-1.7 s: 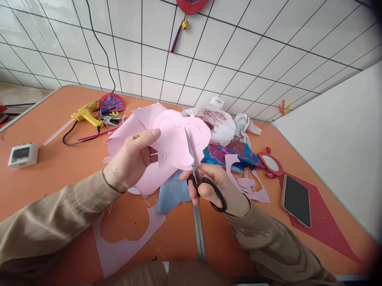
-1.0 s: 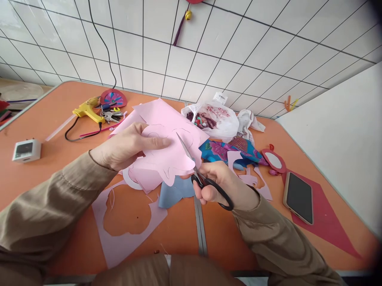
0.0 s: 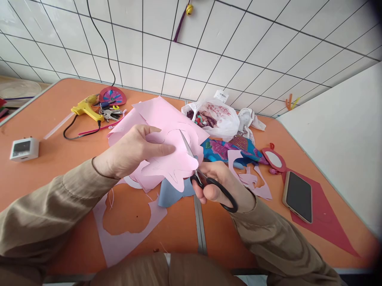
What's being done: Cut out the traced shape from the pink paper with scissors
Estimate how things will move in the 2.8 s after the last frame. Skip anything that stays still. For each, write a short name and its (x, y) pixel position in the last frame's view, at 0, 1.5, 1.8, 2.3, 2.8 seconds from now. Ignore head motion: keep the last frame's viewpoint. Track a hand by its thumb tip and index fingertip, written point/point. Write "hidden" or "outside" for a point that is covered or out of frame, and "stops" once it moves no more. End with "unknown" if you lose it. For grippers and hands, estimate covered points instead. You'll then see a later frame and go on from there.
left hand: (184, 148)/(172, 155) (183, 148)/(173, 157) (178, 150)/(161, 155) (180, 156)/(172, 152) (178, 151)/(165, 151)
right hand: (202, 192)/(195, 188) (199, 193)/(201, 192) (199, 195)/(201, 193) (199, 191)/(191, 188) (201, 192)/(199, 195)

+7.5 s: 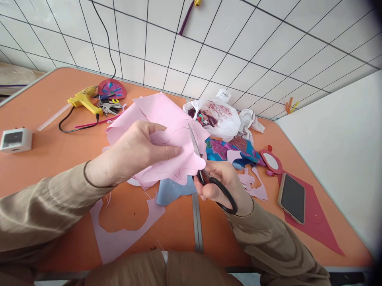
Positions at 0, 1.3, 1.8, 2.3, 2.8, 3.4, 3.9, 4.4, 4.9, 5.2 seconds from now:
left hand: (182, 151)/(161, 151) (188, 146)/(181, 162) (186, 147)/(176, 158) (187, 146)/(176, 156) (184, 147)/(175, 157) (183, 146)/(171, 156) (187, 145)/(171, 155) (188, 148)/(177, 155) stops
right hand: (201, 193)/(202, 190) (201, 193)/(202, 188) (201, 192)/(204, 190) (207, 196)/(199, 187) (205, 198)/(203, 193) (203, 198)/(205, 194) (204, 196)/(202, 189) (204, 194)/(209, 189) stops

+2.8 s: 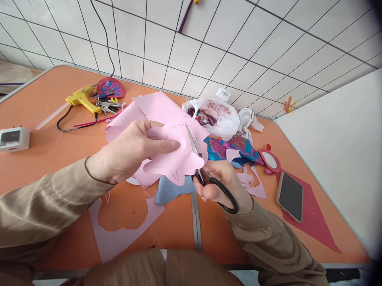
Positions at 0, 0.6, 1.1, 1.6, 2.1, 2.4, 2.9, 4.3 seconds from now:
black-handled scissors: (201, 170) (201, 170) (201, 170) (203, 169) (203, 168) (203, 168) (200, 172) (211, 174)
pink flower-shaped paper cutout: (178, 147) (178, 147) (178, 146) (179, 146) (179, 147) (179, 147) (176, 147) (165, 136)
left hand: (183, 145)/(174, 155) (181, 144)/(170, 155) (185, 144)/(170, 153) (187, 146)/(176, 154) (187, 147)/(176, 154) (187, 148)/(175, 155) (182, 146)/(179, 147) (170, 132)/(161, 130)
right hand: (204, 196)/(201, 192) (201, 195)/(204, 192) (202, 194)/(201, 187) (203, 192)/(207, 187) (203, 193)/(210, 187) (203, 193)/(209, 188) (202, 201)/(200, 190) (203, 200)/(195, 181)

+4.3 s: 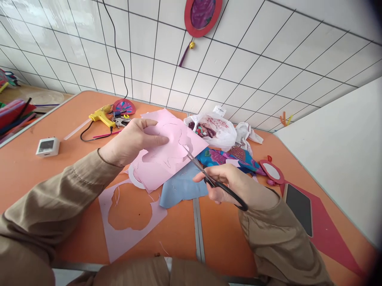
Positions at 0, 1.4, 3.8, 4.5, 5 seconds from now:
black-handled scissors: (208, 176) (215, 152) (218, 149) (227, 155) (213, 169)
pink flower-shaped paper cutout: (169, 143) (183, 150) (185, 140) (176, 123) (178, 127)
left hand: (173, 140)/(166, 139) (188, 149)/(185, 147) (198, 166)/(195, 164) (181, 146)/(181, 151) (182, 149)/(180, 154)
right hand: (200, 196)/(195, 184) (200, 154)/(202, 132) (196, 153)/(193, 143) (208, 167)/(208, 156) (200, 184)/(205, 175)

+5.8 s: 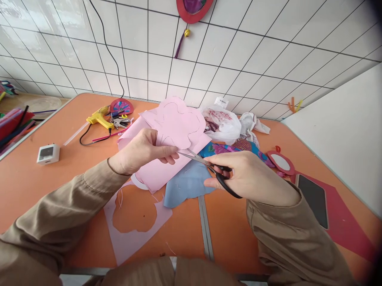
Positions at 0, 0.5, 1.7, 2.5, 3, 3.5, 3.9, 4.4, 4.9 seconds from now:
black-handled scissors: (211, 166) (200, 160) (195, 165) (198, 165) (197, 163) (203, 164) (201, 166) (198, 167) (198, 168)
pink flower-shaped paper cutout: (178, 124) (180, 127) (184, 137) (183, 141) (182, 140) (193, 129) (187, 133) (186, 137) (185, 138)
left hand: (182, 151)/(179, 156) (186, 146)/(181, 152) (187, 154)/(185, 160) (182, 160)/(190, 156) (174, 133)/(183, 138) (181, 136)/(178, 147) (187, 151)/(182, 147) (187, 152)/(185, 138) (187, 152)/(177, 127)
right hand: (200, 180)/(211, 179) (192, 181)/(186, 169) (182, 186)/(183, 174) (188, 181)/(201, 175) (190, 177)/(199, 169) (189, 180)/(200, 174) (186, 185)/(193, 176) (188, 187)/(190, 177) (187, 184)/(189, 178)

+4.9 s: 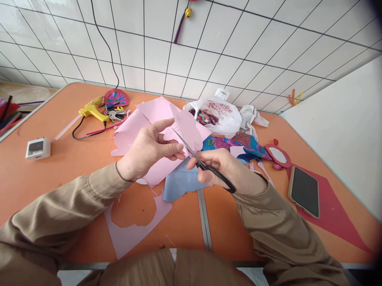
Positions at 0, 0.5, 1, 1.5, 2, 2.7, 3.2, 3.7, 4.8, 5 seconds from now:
pink flower-shaped paper cutout: (186, 131) (189, 129) (184, 129) (182, 130) (181, 129) (179, 130) (184, 125) (187, 122) (184, 126) (180, 128)
left hand: (188, 146)/(176, 119) (189, 145)/(178, 118) (188, 146)/(175, 119) (188, 147)/(176, 123) (188, 147)/(176, 122) (190, 146)/(181, 136) (173, 131)/(180, 122) (181, 130)/(175, 119) (188, 142)/(176, 116) (187, 148)/(181, 119)
right hand: (188, 179)/(190, 172) (193, 183)/(190, 171) (193, 180)/(188, 170) (190, 180)/(190, 171) (188, 181)/(191, 171) (187, 179)/(190, 170) (184, 182)/(189, 171) (184, 177)/(189, 167) (182, 179)/(190, 168) (180, 178)/(192, 172)

